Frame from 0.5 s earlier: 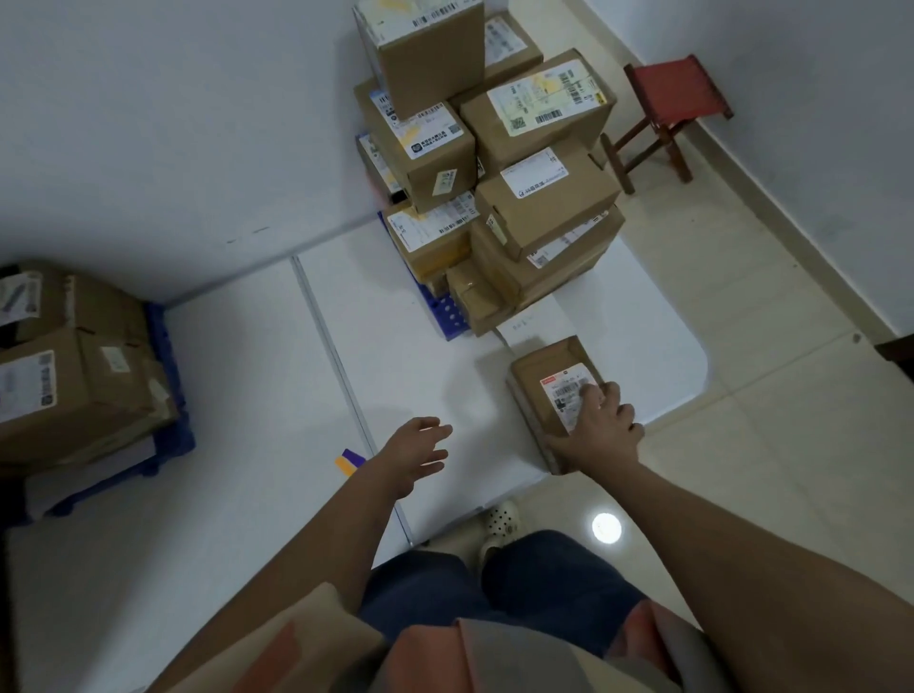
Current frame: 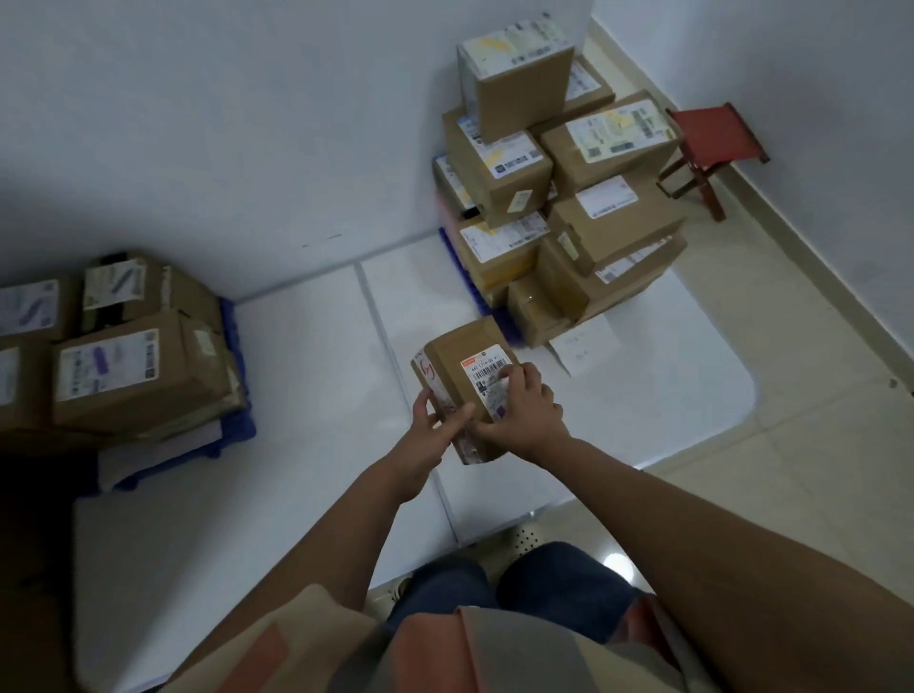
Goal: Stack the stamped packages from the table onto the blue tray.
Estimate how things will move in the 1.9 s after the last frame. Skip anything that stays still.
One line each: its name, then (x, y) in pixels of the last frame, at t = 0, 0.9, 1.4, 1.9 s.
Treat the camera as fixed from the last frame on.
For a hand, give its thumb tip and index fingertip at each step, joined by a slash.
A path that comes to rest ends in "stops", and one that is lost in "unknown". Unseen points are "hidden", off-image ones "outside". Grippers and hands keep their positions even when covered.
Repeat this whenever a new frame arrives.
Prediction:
small brown cardboard package with purple-stamped label: (471, 387) outside outside (33, 317)
left hand: (473, 401)/(433, 385) outside outside outside
right hand: (464, 420)/(504, 368) (113, 241)/(149, 245) (87, 265)/(112, 280) (74, 282)/(112, 295)

